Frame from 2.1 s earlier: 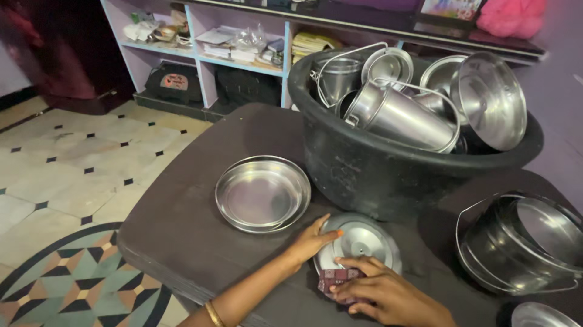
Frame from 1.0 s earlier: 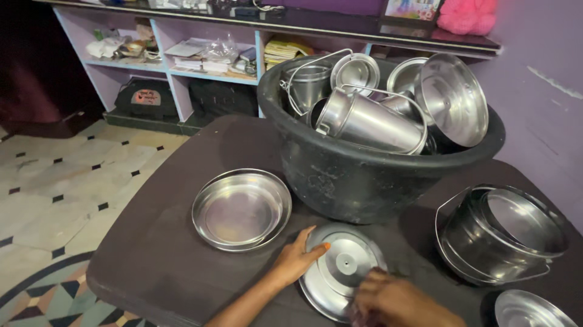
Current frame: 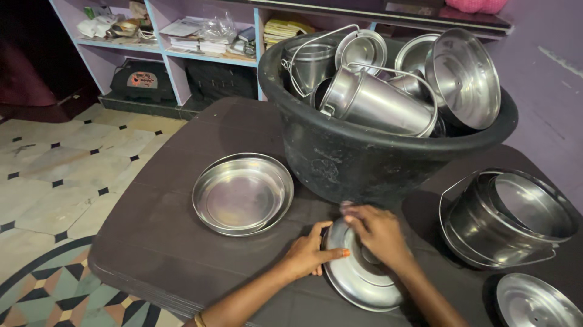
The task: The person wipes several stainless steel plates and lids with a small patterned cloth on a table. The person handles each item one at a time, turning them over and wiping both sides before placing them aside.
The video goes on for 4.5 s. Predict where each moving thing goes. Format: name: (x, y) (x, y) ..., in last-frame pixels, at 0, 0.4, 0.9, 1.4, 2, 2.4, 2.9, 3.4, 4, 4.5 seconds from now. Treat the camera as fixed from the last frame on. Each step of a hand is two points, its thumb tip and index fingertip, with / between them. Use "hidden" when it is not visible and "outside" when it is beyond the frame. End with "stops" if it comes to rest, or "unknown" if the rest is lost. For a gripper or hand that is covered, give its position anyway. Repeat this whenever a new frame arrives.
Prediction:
small maroon patterned cloth: (348, 209) (358, 211) (325, 238) (370, 237) (384, 244) (332, 236) (352, 214) (328, 240) (376, 300) (378, 220)
left hand: (346, 255)/(327, 222) (341, 250)/(317, 215) (335, 257)/(324, 225) (340, 254)/(324, 221) (345, 257)/(324, 223) (332, 251)/(321, 225) (347, 262)/(331, 241) (337, 248)/(319, 220) (344, 252)/(329, 222) (341, 255)/(327, 224)
right hand: (348, 220)/(347, 213) (362, 222)/(362, 212) (345, 258)/(332, 244) (373, 245)/(367, 232) (386, 250)/(379, 235) (346, 259)/(333, 252) (355, 217)/(357, 216) (341, 257)/(332, 243) outside/(374, 315) (380, 231)/(378, 216)

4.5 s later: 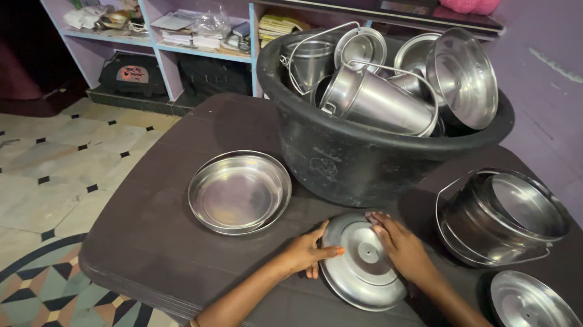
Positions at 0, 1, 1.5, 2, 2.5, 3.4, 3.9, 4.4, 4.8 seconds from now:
small maroon patterned cloth: (374, 218) (388, 254) (363, 257) (358, 256) (361, 254) (355, 268) (356, 275) (356, 266) (357, 251)
left hand: (338, 253)/(324, 222) (332, 247)/(322, 233) (354, 247)/(355, 236) (346, 256)/(348, 251) (308, 253)/(304, 250) (324, 266)/(331, 261) (351, 275)/(347, 253) (346, 261)/(342, 243) (340, 254)/(345, 244)
right hand: (377, 229)/(374, 215) (394, 229)/(390, 215) (372, 228)/(382, 202) (368, 239)/(359, 227) (420, 259)/(402, 226) (396, 286)/(388, 276) (375, 270)/(372, 252) (384, 266)/(384, 252) (380, 283)/(379, 275)

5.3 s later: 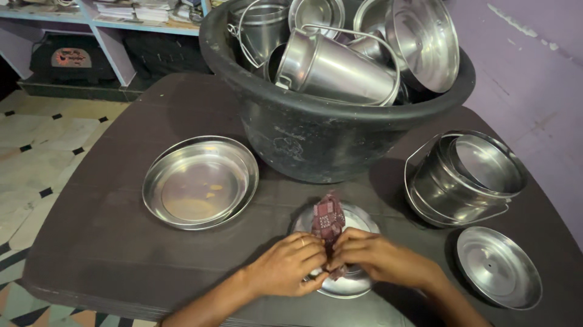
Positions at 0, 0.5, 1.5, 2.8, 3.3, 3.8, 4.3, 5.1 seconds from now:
small maroon patterned cloth: (329, 227) (332, 231) (336, 233) (322, 232) (325, 236) (330, 243) (339, 248) (339, 229)
left hand: (326, 278)/(325, 260) (329, 276)/(329, 256) (327, 264)/(329, 252) (320, 247)/(320, 215) (319, 243)/(314, 225) (319, 250)/(325, 234) (326, 260)/(323, 249) (312, 240)/(298, 212)
right hand: (356, 270)/(331, 267) (353, 207)/(353, 184) (330, 217)/(329, 203) (346, 247)/(333, 235) (331, 243)/(336, 233) (336, 246)/(335, 236) (348, 257)/(341, 238) (361, 239)/(347, 231)

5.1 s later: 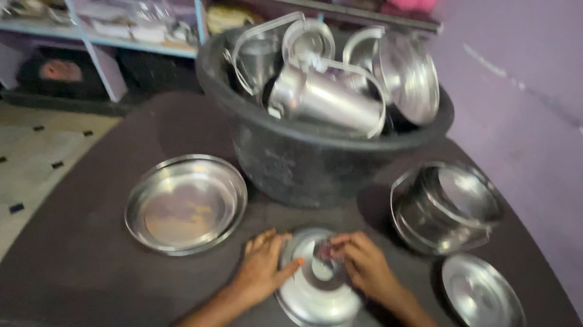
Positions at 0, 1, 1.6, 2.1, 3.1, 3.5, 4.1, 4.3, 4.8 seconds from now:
round stainless steel lid: (321, 276) (303, 260) (307, 250) (317, 256) (313, 272) (316, 273) (316, 273) (318, 271) (320, 275)
small maroon patterned cloth: (328, 250) (308, 242) (303, 220) (283, 211) (280, 227) (275, 258) (291, 224) (295, 217) (278, 255)
left hand: (301, 261)/(288, 232) (291, 206)/(293, 214) (279, 207)/(283, 212) (270, 198)/(291, 211) (261, 201)/(293, 215) (269, 200)/(291, 224) (284, 207)/(296, 225) (282, 201)/(296, 221) (278, 200)/(302, 222)
right hand: (349, 260)/(336, 252) (316, 256)/(307, 247) (302, 228)/(302, 201) (285, 221)/(284, 205) (280, 236)/(278, 221) (277, 265)/(268, 250) (289, 230)/(289, 219) (296, 223)/(295, 212) (277, 265)/(273, 247)

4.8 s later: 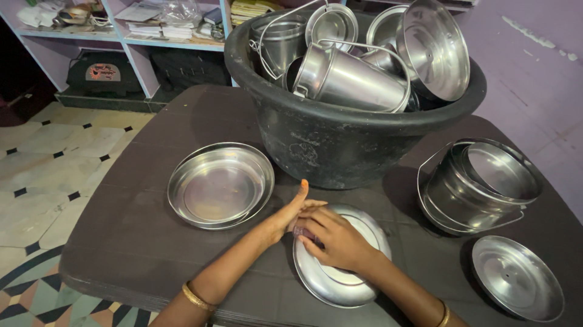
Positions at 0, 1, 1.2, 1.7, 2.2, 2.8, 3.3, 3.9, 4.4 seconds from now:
round stainless steel lid: (343, 255) (338, 255) (339, 253) (329, 261) (329, 265) (333, 264) (325, 261) (323, 265) (331, 240)
small maroon patterned cloth: (303, 233) (354, 309) (379, 254) (326, 223) (338, 248) (328, 298) (357, 278) (343, 312) (377, 254)
left hand: (302, 182)/(325, 205) (327, 213)/(322, 207) (329, 211)/(322, 204) (317, 193)/(319, 210) (325, 205)/(323, 213) (318, 203)/(321, 209) (310, 202)/(316, 203) (314, 204)/(317, 212) (302, 236)/(341, 217)
right hand: (302, 241)/(298, 225) (360, 315)/(362, 311) (382, 270)/(379, 263) (325, 233)/(323, 206) (337, 258)/(335, 239) (338, 324)/(322, 308) (355, 310)/(343, 283) (348, 313)/(330, 319) (368, 251)/(364, 234)

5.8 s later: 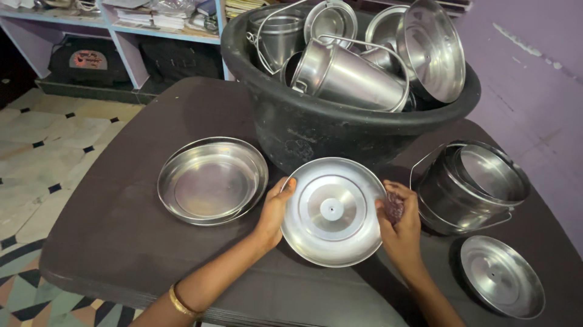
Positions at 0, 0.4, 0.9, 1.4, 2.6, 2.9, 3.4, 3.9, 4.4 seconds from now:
round stainless steel lid: (333, 212) (340, 236) (335, 232) (330, 249) (327, 254) (332, 254) (333, 255) (328, 262) (334, 256)
small maroon patterned cloth: (394, 207) (329, 200) (305, 283) (294, 267) (350, 258) (345, 282) (297, 274) (289, 238) (332, 217)
left hand: (290, 179)/(303, 184) (303, 189)/(322, 192) (311, 197)/(317, 183) (308, 190)/(316, 197) (313, 205)/(322, 203) (314, 205)/(323, 204) (314, 209)/(314, 190) (304, 197)/(326, 209) (318, 207)/(324, 205)
right hand: (376, 206)/(388, 189) (329, 205)/(324, 177) (314, 304)/(300, 271) (307, 276)/(298, 264) (354, 267)/(347, 246) (356, 293)/(338, 259) (297, 285)/(294, 262) (297, 249)/(290, 230) (335, 220)/(337, 206)

